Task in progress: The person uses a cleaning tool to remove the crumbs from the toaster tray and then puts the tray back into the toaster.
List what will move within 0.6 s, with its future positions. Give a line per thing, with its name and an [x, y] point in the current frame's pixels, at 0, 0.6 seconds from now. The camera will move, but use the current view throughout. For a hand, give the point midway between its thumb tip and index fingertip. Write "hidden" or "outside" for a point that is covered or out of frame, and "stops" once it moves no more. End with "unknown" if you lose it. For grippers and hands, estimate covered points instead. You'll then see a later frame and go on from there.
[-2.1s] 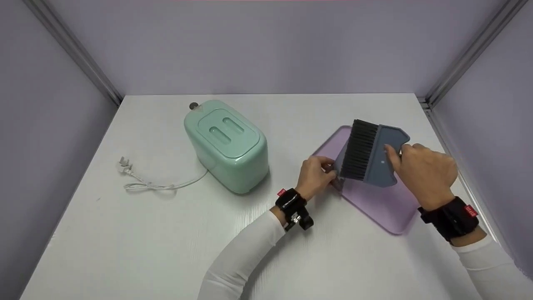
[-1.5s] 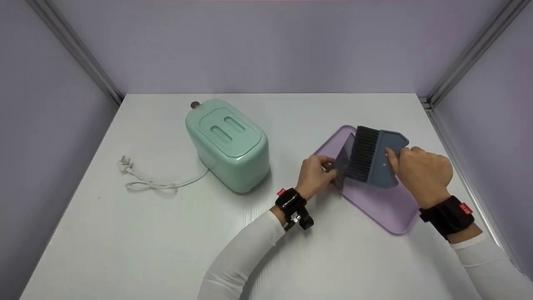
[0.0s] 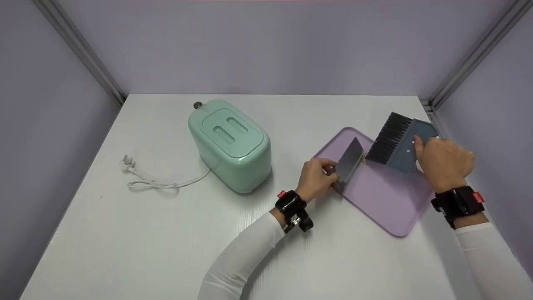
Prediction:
blue brush with black bristles: [405, 145] [395, 137]
right hand: [424, 152] [415, 142]

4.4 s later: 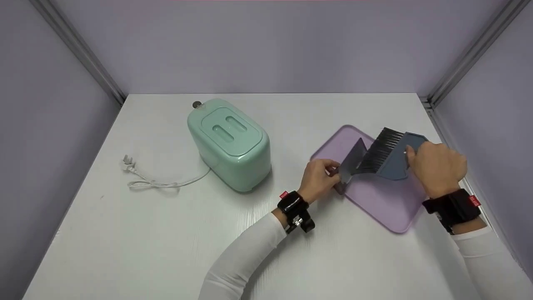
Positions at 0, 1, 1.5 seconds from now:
blue brush with black bristles: [395, 156] [407, 144] [400, 137]
right hand: [417, 160] [427, 152] [422, 145]

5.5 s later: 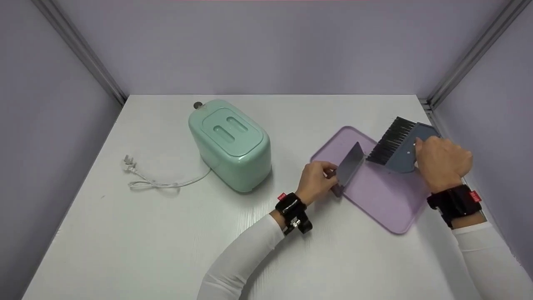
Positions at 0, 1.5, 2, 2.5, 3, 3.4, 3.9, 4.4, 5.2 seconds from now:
blue brush with black bristles: [404, 147] [391, 163] [380, 163] [389, 162] [378, 170] [386, 166] [378, 162] [387, 160] [375, 158]
right hand: [424, 154] [413, 169] [399, 168] [410, 167] [396, 172] [408, 168] [397, 166] [409, 161] [398, 159]

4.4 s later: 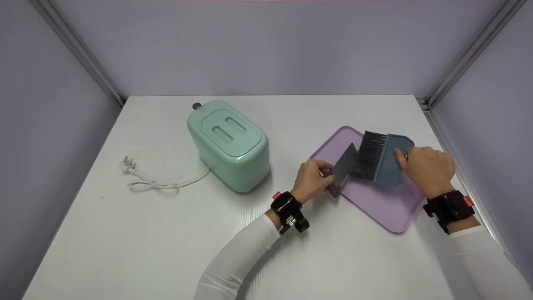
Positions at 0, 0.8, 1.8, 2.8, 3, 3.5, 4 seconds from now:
blue brush with black bristles: [385, 159] [373, 157] [399, 146] [403, 161] [407, 165] [420, 175] [439, 186]
metal toaster crumb tray: [344, 168] [340, 171] [345, 169] [333, 164] [327, 164] [314, 164] [307, 168]
left hand: [332, 174] [332, 174] [332, 175] [320, 172] [314, 172] [300, 175] [294, 179]
right hand: [407, 161] [395, 158] [420, 152] [423, 170] [428, 175] [438, 189] [455, 202]

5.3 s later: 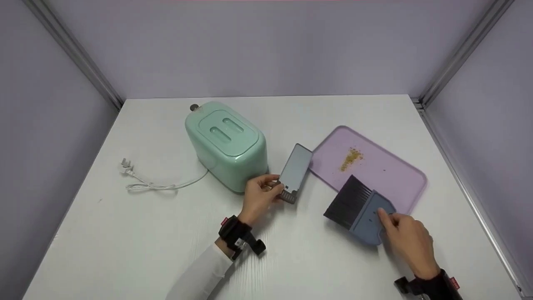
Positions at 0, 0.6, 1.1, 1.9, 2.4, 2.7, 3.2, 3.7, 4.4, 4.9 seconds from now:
blue brush with black bristles: [366, 214] [331, 221] [326, 222] [325, 225] stops
left hand: [280, 183] [278, 182] [278, 182] [278, 182] [280, 183] [283, 184] [286, 185] [287, 186] [294, 198] [298, 199]
right hand: [383, 223] [351, 227] [343, 226] [343, 228] [339, 205] [323, 185] [298, 189] [296, 191] [305, 194] [312, 193]

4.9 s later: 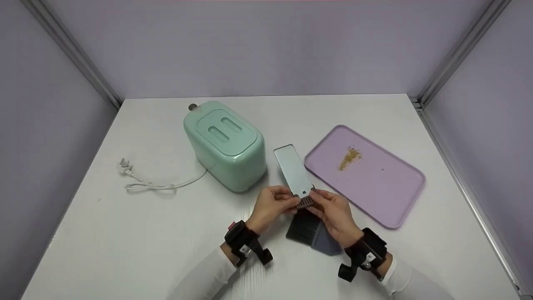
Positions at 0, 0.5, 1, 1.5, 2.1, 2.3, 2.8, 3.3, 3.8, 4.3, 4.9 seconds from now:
metal toaster crumb tray: [293, 173] [297, 185] [290, 199] [280, 199] [277, 197] [274, 196] [271, 193] [268, 192] [265, 190] [263, 189] [260, 187]
left hand: [296, 198] [276, 190] [256, 175] [249, 162] stops
right hand: [310, 192] [317, 198] [311, 206] [302, 206] [295, 202] [292, 201] [286, 198] [280, 195] [274, 191] [269, 186] [265, 183]

